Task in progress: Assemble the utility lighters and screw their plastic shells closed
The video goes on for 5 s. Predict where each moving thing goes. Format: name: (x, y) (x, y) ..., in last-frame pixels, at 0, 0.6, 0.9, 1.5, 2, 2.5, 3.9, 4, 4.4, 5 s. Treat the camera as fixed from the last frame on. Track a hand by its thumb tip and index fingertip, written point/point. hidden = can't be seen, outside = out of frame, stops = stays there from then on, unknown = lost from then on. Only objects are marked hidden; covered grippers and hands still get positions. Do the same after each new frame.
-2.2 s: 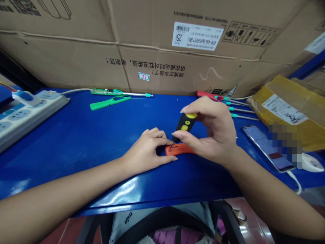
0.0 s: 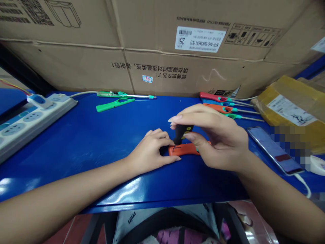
black and yellow screwdriver: (182, 131) (185, 130) (186, 128) (182, 133) (189, 131) (190, 132) (189, 131) (186, 133) (244, 82) (182, 120)
orange utility lighter: (186, 149) (185, 150) (185, 150) (186, 149) (184, 150) (184, 150) (186, 150) (184, 150) (188, 149) (174, 136)
left hand: (181, 157)/(178, 148) (181, 157)/(176, 148) (180, 158)/(177, 148) (180, 157)/(177, 150) (180, 155)/(175, 149) (179, 154)/(174, 149) (179, 155)/(174, 148) (179, 155)/(175, 149) (165, 154)/(168, 147) (161, 136)/(158, 138)
right hand: (187, 140)/(171, 123) (182, 141)/(176, 123) (178, 139)/(176, 117) (184, 139)/(174, 122) (179, 142)/(176, 123) (182, 140)/(173, 124) (184, 137)/(179, 120) (181, 139)/(176, 124) (246, 75)/(261, 63) (200, 114)/(193, 114)

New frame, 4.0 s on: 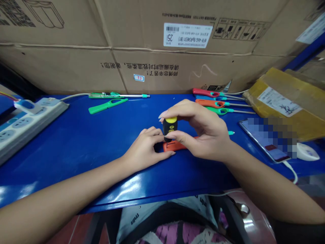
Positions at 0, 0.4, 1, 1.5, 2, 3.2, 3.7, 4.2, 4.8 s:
black and yellow screwdriver: (170, 128) (221, 77) (175, 117) (175, 117) (175, 117) (175, 117) (175, 117) (175, 117) (187, 105)
orange utility lighter: (178, 146) (180, 145) (165, 134) (155, 122) (163, 133) (163, 129) (206, 100) (200, 99) (210, 99)
green lighter shell half: (107, 105) (107, 105) (107, 105) (107, 105) (107, 105) (107, 105) (113, 103) (111, 108) (126, 118)
green lighter shell half: (105, 96) (105, 96) (105, 96) (105, 96) (105, 96) (105, 96) (104, 94) (104, 94) (125, 106)
lighter mechanism with metal tube: (121, 96) (121, 96) (121, 96) (121, 96) (121, 96) (121, 96) (122, 95) (121, 95) (137, 104)
small teal trigger piece: (115, 94) (115, 94) (115, 94) (115, 94) (115, 94) (115, 94) (113, 93) (112, 93) (130, 104)
left hand: (173, 151)/(169, 146) (160, 151)/(162, 144) (154, 134)/(152, 136) (146, 114)/(136, 128) (159, 129)/(152, 136) (159, 122)/(156, 131) (113, 104)/(114, 98) (111, 102)/(110, 92) (125, 114)/(127, 102)
right hand: (170, 135)/(163, 121) (227, 70)/(240, 57) (191, 110)/(185, 111) (203, 122)/(199, 123) (179, 137)/(180, 141) (174, 133)/(173, 129) (221, 102)/(211, 96) (206, 103)/(197, 95) (190, 109)/(185, 106)

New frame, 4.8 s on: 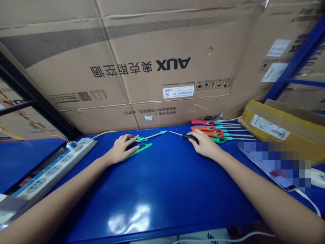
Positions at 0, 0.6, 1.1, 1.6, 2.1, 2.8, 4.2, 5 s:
black and yellow screwdriver: (185, 136) (183, 142) stops
green lighter shell half: (138, 150) (168, 183) (163, 184) (165, 184) (165, 186) (163, 186) (163, 178) (150, 149)
green lighter shell half: (138, 140) (165, 167) (166, 167) (168, 166) (166, 166) (167, 163) (167, 167) (169, 176)
lighter mechanism with metal tube: (147, 138) (179, 172) (180, 168) (180, 166) (175, 166) (173, 160) stops
small teal trigger piece: (142, 138) (172, 165) (176, 164) (179, 164) (177, 159) (176, 148) stops
left hand: (138, 146)/(139, 136) (166, 171)/(167, 151) (162, 169)/(167, 163) (164, 192)/(160, 179) (160, 191)/(162, 183) (160, 166)/(163, 157) (157, 183)/(162, 179) (155, 158)/(157, 152)
right hand: (189, 139)/(185, 136) (186, 142)/(183, 141) (189, 172)/(193, 170) (187, 172)/(188, 164) (178, 161)/(177, 161) (180, 164)/(175, 162) (184, 176)/(190, 171) (191, 163)/(189, 159)

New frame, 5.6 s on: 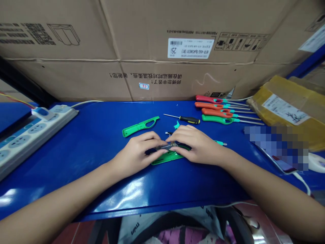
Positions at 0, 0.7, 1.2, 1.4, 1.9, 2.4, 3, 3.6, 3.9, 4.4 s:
green lighter shell half: (168, 157) (165, 157) (165, 157) (165, 157) (165, 156) (167, 154) (173, 151) (175, 149) (174, 148) (172, 145)
lighter mechanism with metal tube: (170, 145) (171, 151) (170, 155) (169, 156) (168, 157) (171, 152) (180, 145) (181, 143) (181, 145) (179, 144)
left hand: (166, 151)/(170, 146) (163, 157)/(165, 155) (164, 161)/(164, 157) (162, 167)/(165, 153) (161, 161)/(167, 155) (162, 161)/(168, 151) (163, 159)/(169, 155) (163, 156)/(168, 153) (160, 155)/(167, 151) (158, 152)/(165, 150)
right hand: (171, 150)/(167, 144) (171, 153)/(168, 152) (169, 159)/(170, 157) (168, 161)/(169, 158) (167, 163)/(167, 158) (175, 148)/(173, 149) (197, 145)/(193, 141) (199, 143)/(196, 143) (200, 146)/(198, 147) (198, 146)/(196, 150)

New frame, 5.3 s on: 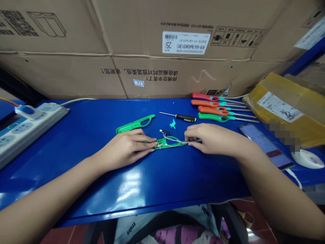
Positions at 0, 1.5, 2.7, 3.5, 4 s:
lighter mechanism with metal tube: (174, 142) (172, 147) (171, 149) stops
left hand: (153, 150)/(161, 148) (158, 156)/(166, 152) stops
right hand: (191, 143)/(191, 147) (173, 140)/(170, 142) (173, 145)/(170, 148) (174, 144)/(170, 148) (176, 146)/(172, 148)

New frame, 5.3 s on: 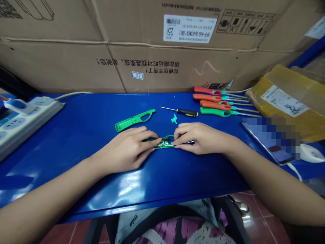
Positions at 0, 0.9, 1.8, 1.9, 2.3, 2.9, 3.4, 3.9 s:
green lighter shell half: (165, 144) (170, 141) (171, 140) (171, 140) (171, 140) (171, 140) (176, 142) (178, 141)
lighter mechanism with metal tube: (169, 144) (179, 143) (178, 142) (178, 142) (178, 141) (178, 139) (181, 138) (182, 138)
left hand: (154, 148)/(164, 143) (155, 151)/(172, 144) (154, 150)/(170, 144) (154, 150)/(171, 144) (154, 149)/(171, 143) (154, 148)/(171, 143) (180, 144)/(181, 137) (182, 140)/(183, 140)
right hand: (177, 147)/(174, 150) (193, 142)/(187, 144) (191, 141)/(194, 146) (192, 141)/(194, 146) (191, 141)/(191, 144) (188, 139)/(187, 143) stops

